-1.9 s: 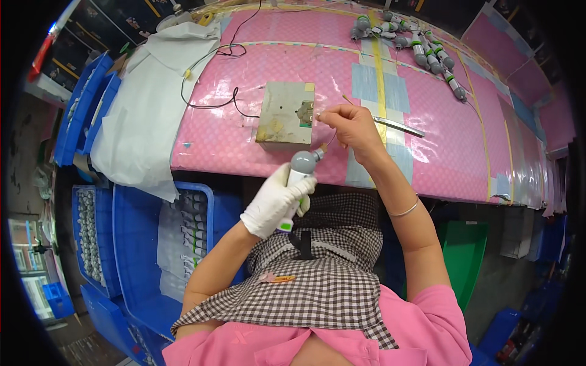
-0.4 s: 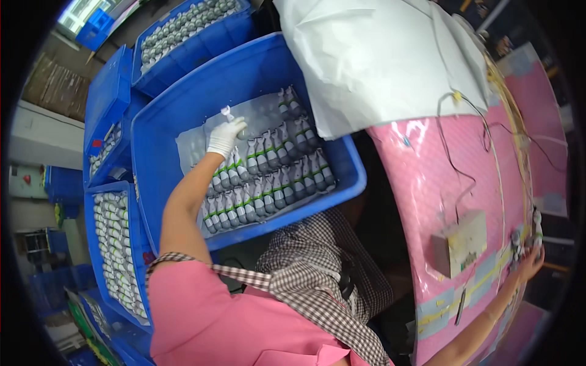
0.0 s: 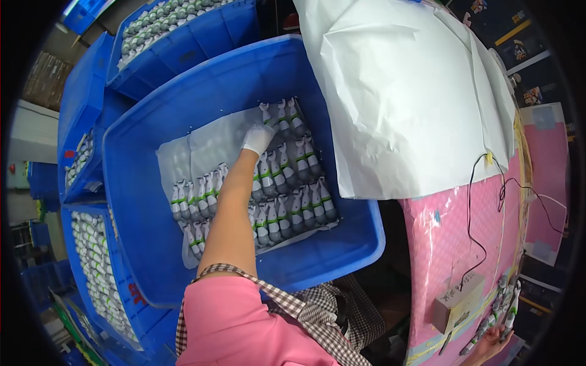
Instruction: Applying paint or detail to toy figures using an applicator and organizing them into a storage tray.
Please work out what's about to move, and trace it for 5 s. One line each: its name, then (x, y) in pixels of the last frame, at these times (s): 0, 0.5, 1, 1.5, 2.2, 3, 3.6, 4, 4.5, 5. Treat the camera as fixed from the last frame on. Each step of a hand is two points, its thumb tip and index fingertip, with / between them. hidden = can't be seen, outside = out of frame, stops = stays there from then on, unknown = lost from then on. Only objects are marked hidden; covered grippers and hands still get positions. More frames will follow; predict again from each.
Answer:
white, grey and green toy arm: (513, 307) (488, 298) (460, 273) (462, 284) (445, 266) (437, 293) (437, 293) (436, 292) (434, 284) (446, 289)
left hand: (268, 133)/(275, 126) (413, 201)/(423, 172) (487, 283)/(486, 277) (486, 308)/(489, 296) (459, 317)/(466, 293) (444, 327)/(455, 308) (446, 327)/(457, 308) (445, 327)/(456, 309) (469, 310)/(460, 303) (486, 297)/(480, 319)
right hand: (510, 329)/(509, 321) (497, 320)/(493, 307) (452, 336)/(458, 313) (448, 326)/(452, 313) (452, 324)/(454, 320) (450, 321)/(454, 323) (454, 319)/(458, 322) (454, 318)/(459, 321) (459, 323)/(463, 323) (464, 320)/(460, 311)

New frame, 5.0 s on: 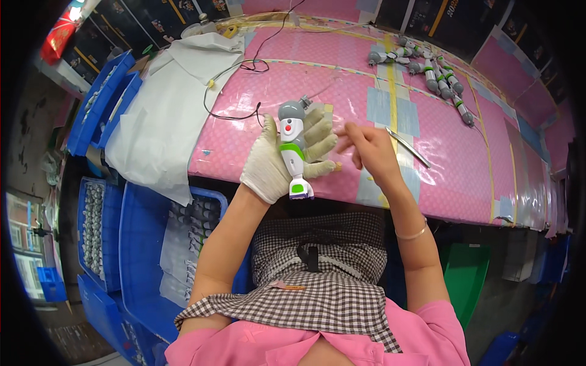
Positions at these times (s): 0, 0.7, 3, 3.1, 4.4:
white, grey and green toy arm: (292, 147) (312, 183) (284, 145) (284, 145) (310, 199)
left hand: (266, 113)/(318, 111) (301, 151)/(331, 164) (285, 141)/(281, 138) (285, 141)/(282, 138) (332, 192)/(328, 181)
right hand: (349, 126)/(342, 129) (369, 110)/(360, 109) (305, 147)/(311, 149) (304, 148)/(310, 150) (357, 123)/(347, 123)

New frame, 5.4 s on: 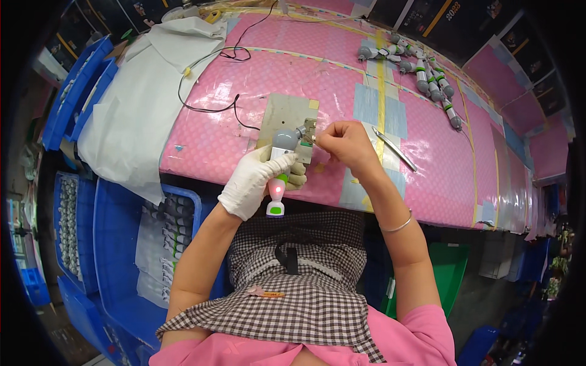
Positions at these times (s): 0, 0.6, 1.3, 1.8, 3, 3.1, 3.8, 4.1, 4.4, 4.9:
white, grey and green toy arm: (279, 172) (134, 227) (154, 222) hidden hidden hidden hidden hidden hidden hidden
white, grey and green toy arm: (375, 53) (378, 42) (382, 29) (248, 152) (281, 195) (279, 198) (278, 171) stops
left hand: (292, 154)/(298, 158) (144, 226)/(135, 218) (159, 230)/(157, 224) (225, 141)/(243, 132) (276, 160)/(306, 180) (271, 158)/(306, 182) (290, 157)/(292, 152) (291, 159)/(295, 159) stops
right hand: (320, 137)/(323, 142) (386, 57)/(380, 44) (376, 45)/(381, 35) (257, 168)/(260, 152) (351, 123)/(341, 119) (349, 126)/(340, 122) (317, 135)/(316, 145) (329, 128)/(323, 133) (320, 140)/(324, 140) (319, 139)/(324, 143)

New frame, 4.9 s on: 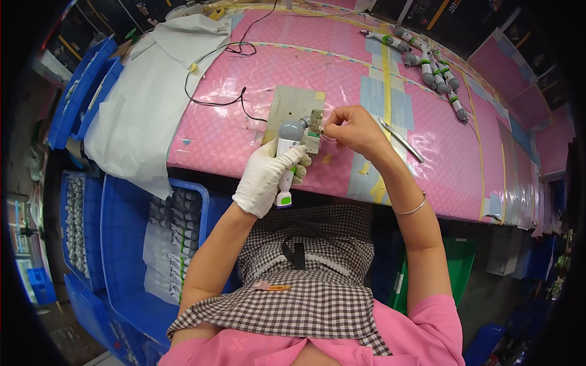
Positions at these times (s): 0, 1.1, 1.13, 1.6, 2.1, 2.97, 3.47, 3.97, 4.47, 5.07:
white, grey and green toy arm: (427, 69) (427, 69) (427, 69) (427, 69) (427, 69) (427, 69) (427, 69) (404, 65) (281, 94) (272, 132)
thin wooden applicator swab: hidden (304, 153) (304, 153) (298, 149) (300, 150) (329, 132) (342, 123) stops
left hand: (299, 146)/(303, 148) (309, 164)/(305, 150) (308, 164)/(304, 149) (305, 162)/(302, 147) (308, 165)/(304, 149) (168, 237)/(168, 227) (153, 224)/(145, 215) (273, 85)/(272, 57) (259, 70)/(273, 69) (237, 100)/(278, 96)
right hand: (326, 130)/(331, 134) (323, 164)/(319, 155) (319, 164)/(315, 154) (309, 158)/(306, 151) (311, 159)/(308, 151) (425, 116)/(424, 107) (449, 94)/(456, 86) (438, 81)/(423, 74) (335, 142)/(311, 117) (327, 133)/(319, 125)

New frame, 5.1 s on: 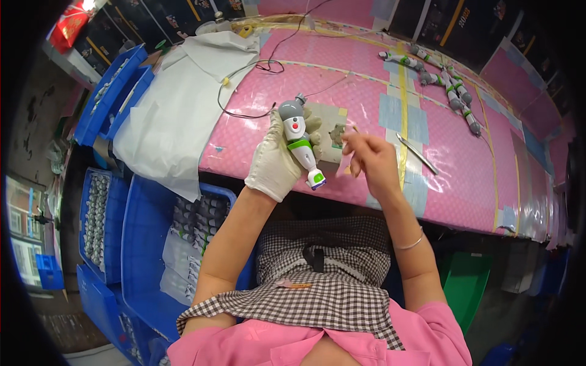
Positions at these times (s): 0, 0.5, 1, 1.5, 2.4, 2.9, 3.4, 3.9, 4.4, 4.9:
white, grey and green toy arm: (299, 144) (316, 194) (316, 171) (313, 171) (189, 220) (180, 239) hidden hidden hidden hidden
white, grey and green toy arm: (470, 119) (470, 119) (470, 119) (470, 119) (470, 119) (470, 119) (470, 119) (466, 125) (325, 122) (305, 141)
left hand: (270, 113)/(305, 111) (307, 157)/(335, 166) (319, 149)/(326, 149) (316, 149)/(327, 148) (171, 212)/(184, 200) (186, 247)/(185, 237) (185, 242)/(179, 236) (209, 136)/(204, 120) (312, 90)/(328, 93) (277, 107)/(312, 110)
right hand: (349, 146)/(341, 138) (368, 123)/(357, 122) (348, 139)/(347, 150) (347, 138)/(348, 151) (347, 98)/(340, 94) (468, 110)/(463, 107) (479, 127)/(482, 120) (487, 138)/(478, 134) (373, 140)/(354, 129) (328, 184)/(323, 162)

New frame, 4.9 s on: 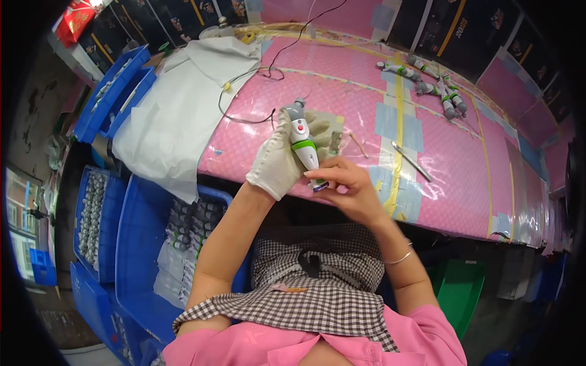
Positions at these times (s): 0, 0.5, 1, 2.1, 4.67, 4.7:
white, grey and green toy arm: (303, 146) (308, 202) (312, 179) (311, 180) hidden hidden
white, grey and green toy arm: (399, 70) (399, 70) (399, 70) (399, 70) (311, 132) (310, 135)
left hand: (277, 113)/(311, 117) (292, 161)/(331, 175) (318, 158)/(324, 159) (317, 157)/(325, 160) (281, 99)/(321, 106) (284, 98)/(327, 105)
right hand: (324, 188)/(320, 167) (357, 129)/(348, 126) (344, 143)/(345, 154) (340, 146)/(341, 157) (341, 175)/(335, 150) (333, 181)/(332, 154)

